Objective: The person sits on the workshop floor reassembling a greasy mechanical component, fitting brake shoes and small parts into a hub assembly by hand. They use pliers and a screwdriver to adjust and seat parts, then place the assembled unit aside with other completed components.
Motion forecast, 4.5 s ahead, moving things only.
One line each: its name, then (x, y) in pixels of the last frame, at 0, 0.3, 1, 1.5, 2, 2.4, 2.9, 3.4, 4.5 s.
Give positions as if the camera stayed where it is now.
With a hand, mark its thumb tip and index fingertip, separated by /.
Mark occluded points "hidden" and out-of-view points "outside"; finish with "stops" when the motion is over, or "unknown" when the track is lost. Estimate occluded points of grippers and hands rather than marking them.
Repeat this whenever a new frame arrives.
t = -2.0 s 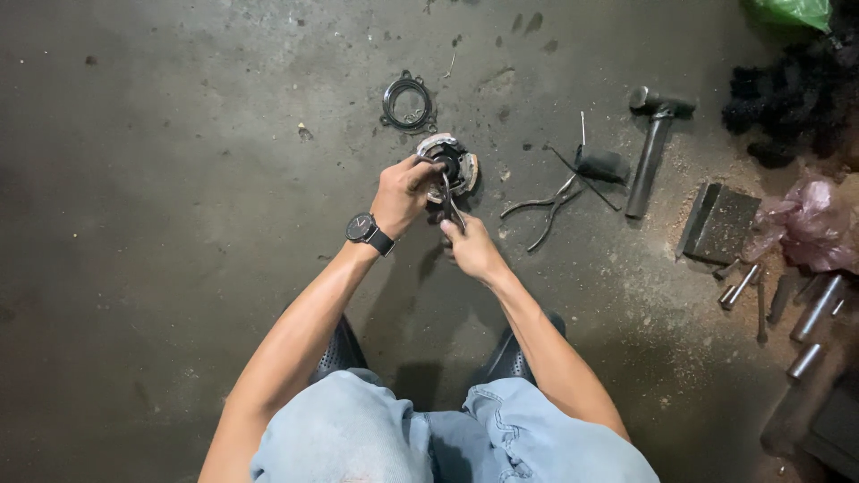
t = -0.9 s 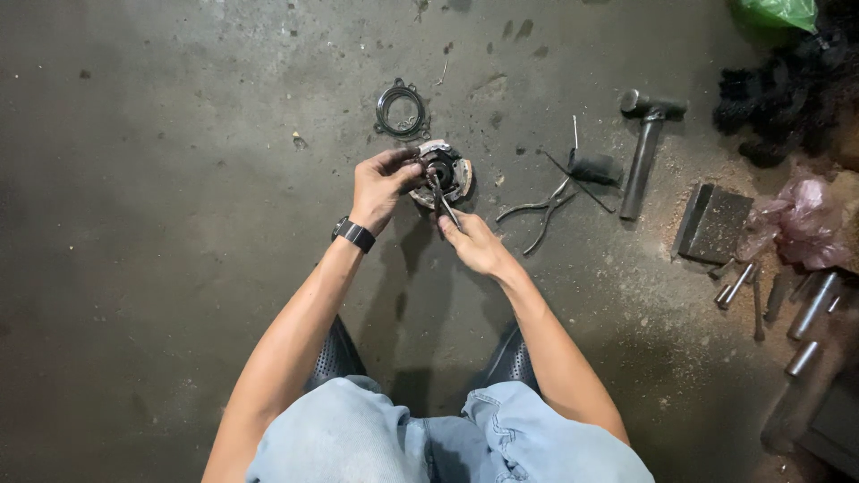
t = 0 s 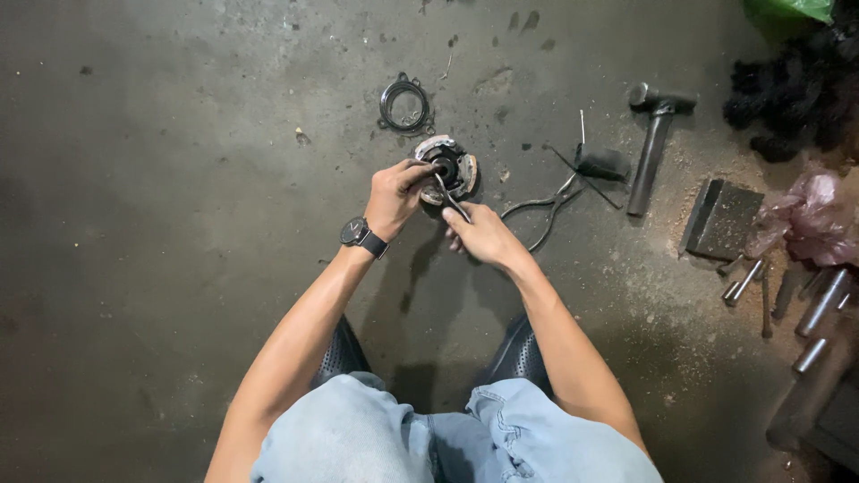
slip-joint pliers: (452, 201) (448, 203) (478, 194) (457, 201) (479, 177) (489, 144) (508, 174) (494, 179) (518, 188)
left hand: (423, 180)/(436, 164) (419, 180)/(434, 162) (389, 158)/(383, 145) (411, 174)/(407, 168) (448, 201)/(445, 188) (422, 191)/(417, 179) (434, 198)/(435, 184) (444, 204)/(443, 188) (443, 195)/(453, 175)
right hand: (446, 211)/(450, 227) (437, 222)/(435, 218) (484, 213)/(488, 183) (462, 218)/(467, 202) (465, 198)/(465, 188) (483, 161)/(480, 160) (507, 182)/(510, 163) (489, 167)/(490, 164) (511, 174)/(500, 190)

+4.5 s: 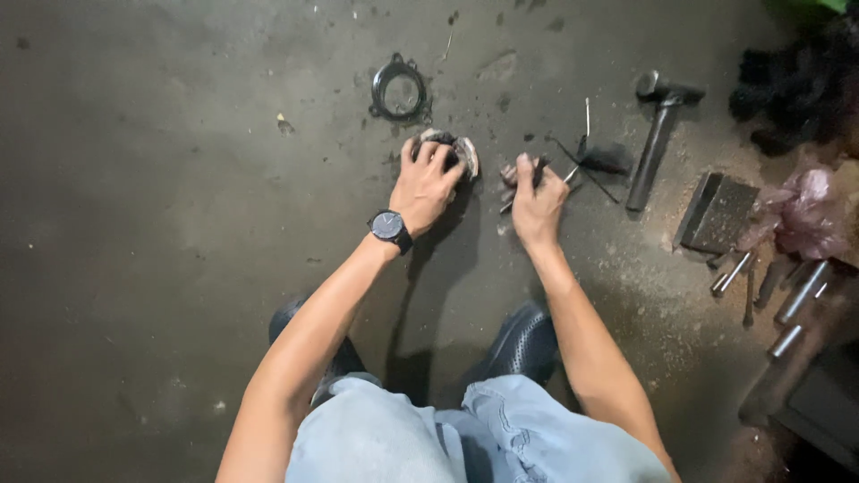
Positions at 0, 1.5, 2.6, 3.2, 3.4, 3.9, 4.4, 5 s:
three-shoe clutch hub assembly: (443, 162) (449, 160) (449, 160) (448, 159) (449, 159) (461, 160) stops
slip-joint pliers: (528, 176) (532, 177) (547, 131) (511, 181) (483, 171) (522, 119) (523, 102) (523, 102)
thin metal rod: (587, 170) (587, 170) (587, 170) (587, 170) (587, 170) (587, 170) (589, 164) (554, 167)
black cylindrical tool with metal stem: (605, 160) (605, 160) (605, 160) (605, 160) (605, 160) (605, 160) (605, 160) (617, 144)
left hand: (448, 181)/(460, 161) (457, 187)/(456, 174) (455, 208)/(418, 137) (454, 210)/(433, 125) (458, 195)/(439, 128) (467, 195)/(439, 134) (441, 207)/(431, 135) (444, 206)/(437, 140)
right hand: (521, 161)/(509, 176) (534, 162)/(521, 168) (528, 120)/(538, 132) (500, 173)/(500, 170) (463, 168)/(472, 167) (573, 115)/(589, 104) (570, 161)/(584, 150) (574, 152)/(578, 141)

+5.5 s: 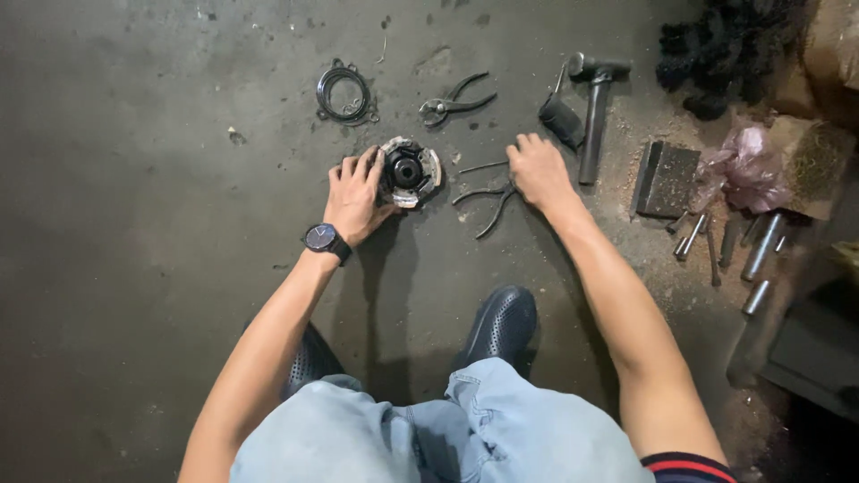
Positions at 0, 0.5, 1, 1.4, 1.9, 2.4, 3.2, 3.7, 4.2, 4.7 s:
three-shoe clutch hub assembly: (407, 173) (399, 174) (393, 174) (393, 176) (399, 183) (402, 186) (404, 189) (399, 182) (388, 172) (393, 175)
thin metal rod: (501, 164) (427, 179) (410, 179) (408, 197) (405, 209) (398, 216) (408, 210) (426, 191) (445, 172) (410, 176)
left hand: (396, 214)/(381, 152) (360, 178)/(350, 157) (369, 186)/(354, 155) (378, 187)/(365, 144) (379, 192)/(375, 150) (378, 189)/(377, 156) (381, 187)/(376, 164) (381, 176)/(368, 154) (406, 199)/(364, 147) (382, 205)/(353, 171)
right hand: (518, 168)/(516, 153) (443, 182)/(445, 173) (434, 181)/(439, 182) (420, 206)/(428, 212) (415, 216)/(419, 221) (405, 222)/(406, 234) (419, 211)/(424, 212) (400, 165)/(407, 164) (465, 178)/(469, 170) (423, 176)/(431, 170)

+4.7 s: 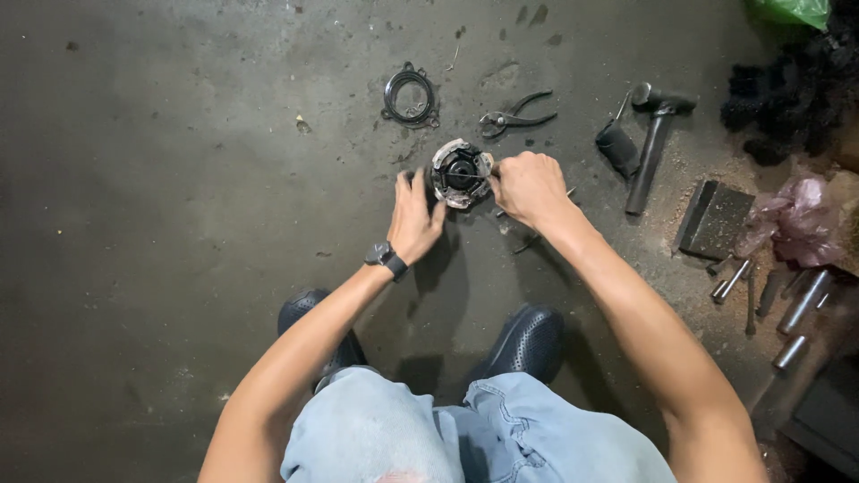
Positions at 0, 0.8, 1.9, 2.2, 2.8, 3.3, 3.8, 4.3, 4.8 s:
three-shoe clutch hub assembly: (460, 174) (465, 185) (475, 189) (474, 185) (474, 185) (474, 188) (479, 180) (476, 180) (473, 172)
thin metal rod: (481, 177) (470, 210) (469, 216) (466, 211) (461, 212) (462, 212) (499, 192) (539, 169) (499, 175)
left hand: (442, 203)/(419, 165) (443, 188)/(445, 145) (445, 184)/(460, 150) (449, 186)/(454, 149) (449, 187)/(453, 150) (450, 187)/(452, 155) (453, 173)/(454, 138) (463, 203)/(495, 156) (462, 206)/(442, 174)
right hand: (489, 178)/(497, 173) (478, 220)/(477, 228) (474, 231)/(469, 238) (470, 224)/(468, 242) (461, 227)/(461, 242) (464, 222)/(462, 239) (495, 191)/(504, 186) (546, 178)/(550, 182) (506, 179)/(505, 172)

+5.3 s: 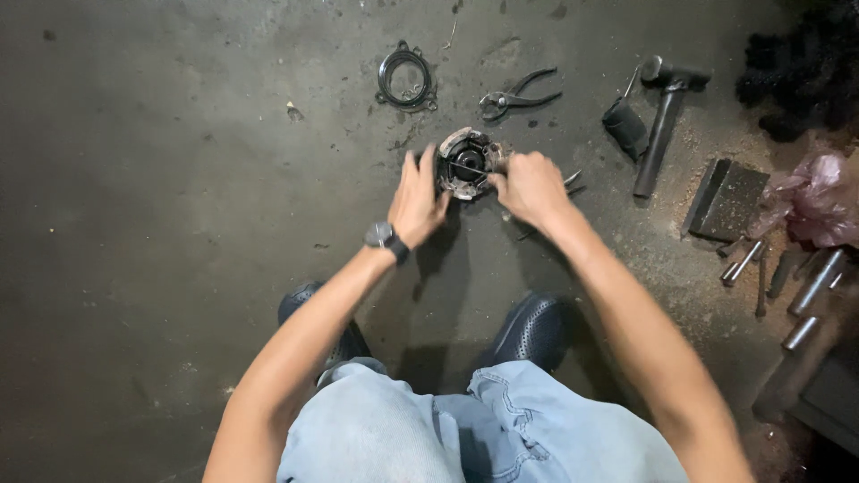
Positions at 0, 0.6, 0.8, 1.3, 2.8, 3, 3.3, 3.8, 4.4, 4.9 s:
thin metal rod: (482, 173) (504, 181) (498, 170) hidden (486, 195) (478, 200) (476, 203) (485, 191) hidden hidden
left hand: (445, 193)/(426, 143) (456, 208)/(476, 127) (460, 200)/(455, 124) (466, 178)/(456, 128) (456, 177)/(456, 131) (454, 177)/(457, 132) (455, 176)/(460, 136) (456, 176)/(459, 140) (453, 168)/(445, 137) (458, 154)/(460, 134)
right hand: (493, 182)/(509, 184) (511, 189)/(510, 180) (507, 178)/(508, 167) (475, 123)/(478, 124) (493, 207)/(496, 211) (479, 214)/(476, 219) (478, 214)/(473, 221) (504, 197)/(502, 191) (478, 179)/(481, 176) (474, 135)/(478, 137)

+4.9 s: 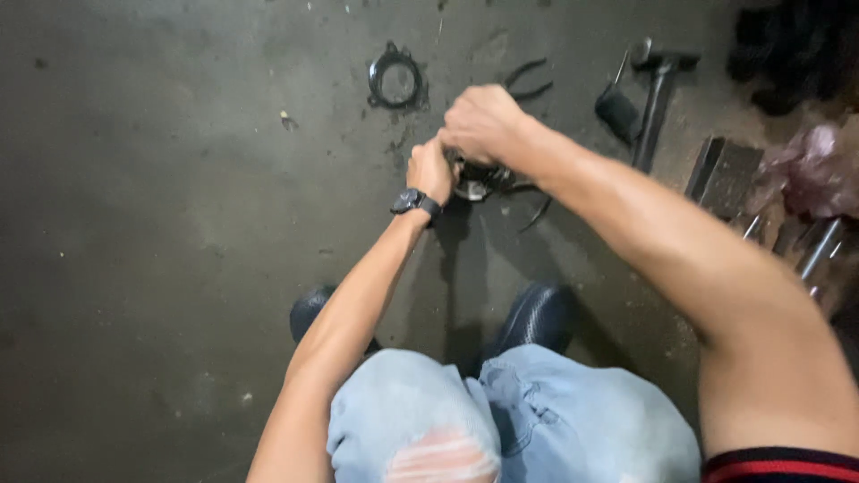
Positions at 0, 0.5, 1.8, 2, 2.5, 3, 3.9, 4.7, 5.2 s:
three-shoe clutch hub assembly: (476, 168) (442, 143) (436, 149) (440, 147) (447, 144) (445, 156) (439, 155) (445, 152) (451, 150)
slip-joint pliers: (518, 86) (518, 86) (500, 150) (486, 151) (503, 129) (500, 148) (490, 137) (525, 120) (538, 132)
thin metal rod: hidden (547, 109) (543, 128) stops
left hand: (451, 159)/(451, 139) (414, 140)/(396, 115) (435, 190)/(434, 108) (457, 184)/(428, 109) (462, 179)/(436, 105) (429, 169)/(438, 118) (424, 176)/(439, 121) (440, 166)/(416, 120) (386, 81)/(369, 74)
right hand: (465, 140)/(469, 142) (550, 125)/(554, 96) (498, 141)/(492, 135) (486, 135)/(480, 129) (493, 124)/(486, 118) (505, 134)/(499, 124) (490, 125)/(484, 115) (507, 99)/(536, 88) (473, 149)/(473, 139)

